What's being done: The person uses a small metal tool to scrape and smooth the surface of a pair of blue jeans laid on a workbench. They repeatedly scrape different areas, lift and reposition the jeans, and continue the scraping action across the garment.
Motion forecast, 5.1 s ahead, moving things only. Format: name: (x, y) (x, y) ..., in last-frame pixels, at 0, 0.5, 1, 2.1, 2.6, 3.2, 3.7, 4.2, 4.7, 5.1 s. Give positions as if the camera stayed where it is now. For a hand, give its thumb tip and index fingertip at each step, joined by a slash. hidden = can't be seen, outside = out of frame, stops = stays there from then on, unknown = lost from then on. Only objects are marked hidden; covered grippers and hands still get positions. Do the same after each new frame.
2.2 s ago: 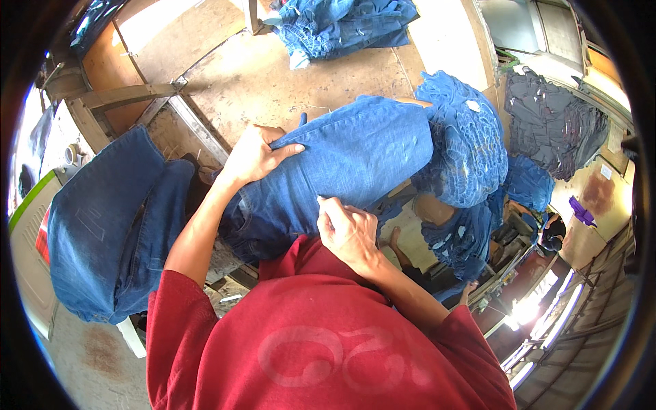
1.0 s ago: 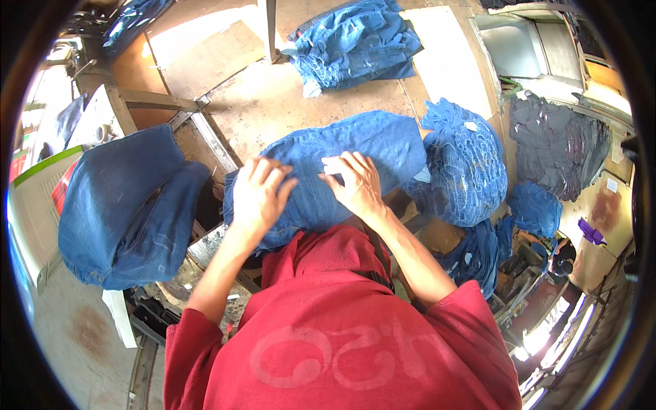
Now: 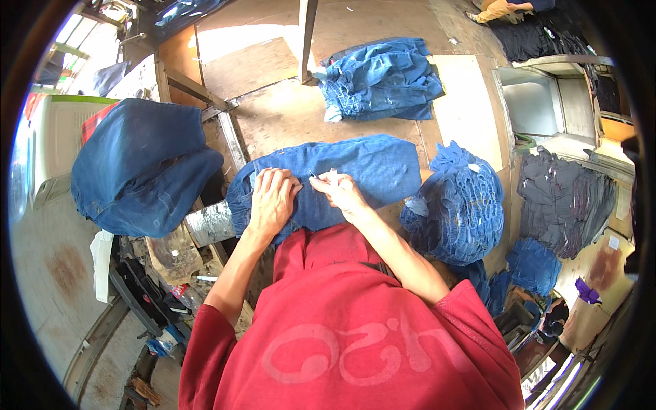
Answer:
blue jeans: (320, 179) (319, 180) (318, 179) (326, 179) (327, 176) (330, 178) stops
small metal blade tool: (322, 178) (326, 178) (319, 180) (340, 186) (335, 182) (352, 187) (348, 184) (336, 186) stops
left hand: (297, 188)/(294, 182) (291, 188)/(288, 183) (300, 178)/(280, 153) (318, 192)/(312, 198) (319, 194)/(317, 198) (316, 198)/(320, 200) (311, 193)/(315, 195) (310, 180)/(316, 182) (314, 188)/(312, 180) (305, 186)/(305, 178)
right hand: (311, 179)/(314, 185) (316, 177)/(316, 181) (315, 179)/(319, 188) (335, 182)/(341, 196) (325, 182)/(338, 197) (336, 183)/(348, 197) (335, 182)/(346, 195) (323, 187)/(327, 198) (318, 188)/(328, 196) (327, 187)/(329, 194)

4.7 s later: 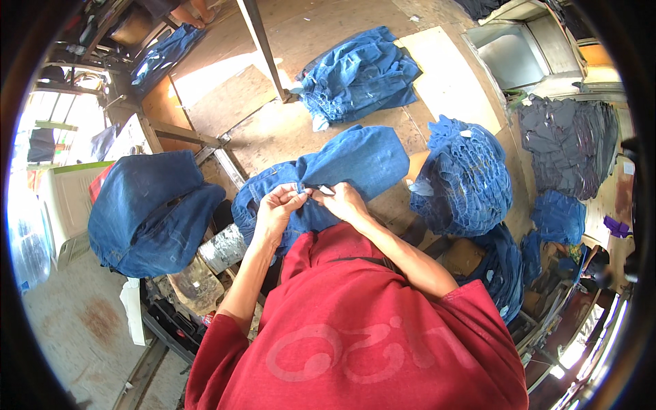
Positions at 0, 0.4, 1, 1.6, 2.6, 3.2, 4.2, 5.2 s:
left hand: (304, 195)/(301, 188) (296, 195)/(295, 188) (307, 202)/(302, 193) (296, 193)/(285, 186) (299, 198)/(298, 189) (300, 193)/(303, 196) (311, 204)/(313, 194) (313, 200)/(316, 207)

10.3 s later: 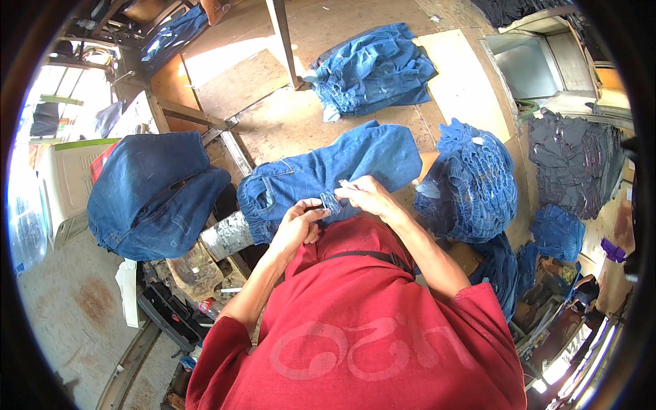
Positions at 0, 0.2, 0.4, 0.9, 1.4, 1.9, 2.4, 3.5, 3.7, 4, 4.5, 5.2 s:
small metal blade tool: (346, 184) (334, 184) (339, 177) (340, 172) (338, 173) (328, 174) (332, 166) (331, 143) (324, 165) (325, 160) (321, 146) (332, 174)
left hand: (320, 205)/(322, 203) (332, 215)/(331, 200) (337, 217)/(338, 206) (337, 227)/(322, 202) (340, 231)/(322, 204) (289, 158)/(287, 148) (292, 158)/(283, 141) (302, 171)/(288, 151) (304, 178)/(289, 151) (312, 179)/(304, 153) (301, 157)/(304, 161) (289, 153)/(293, 159)
right hand: (334, 192)/(343, 202) (324, 192)/(335, 198) (329, 183)/(334, 193) (329, 187)/(337, 191) (332, 193)/(336, 192) (322, 181)/(327, 174) (320, 177)/(325, 172) (322, 154)/(326, 142) (319, 173)/(315, 160) (323, 161)/(321, 158) (320, 153)/(324, 142) (322, 186)/(329, 170)

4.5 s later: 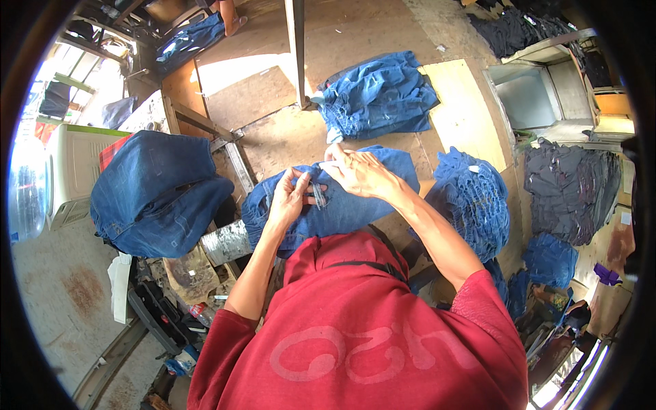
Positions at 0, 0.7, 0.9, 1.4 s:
small metal blade tool: (327, 164) (335, 192) (328, 200) (342, 199)
left hand: (307, 173)/(309, 177) (296, 168)/(299, 174) (305, 179)/(301, 176) (323, 208)/(322, 191)
right hand: (326, 170)/(331, 161) (325, 203)/(332, 188) (323, 204)/(326, 200) (337, 202)/(340, 194)

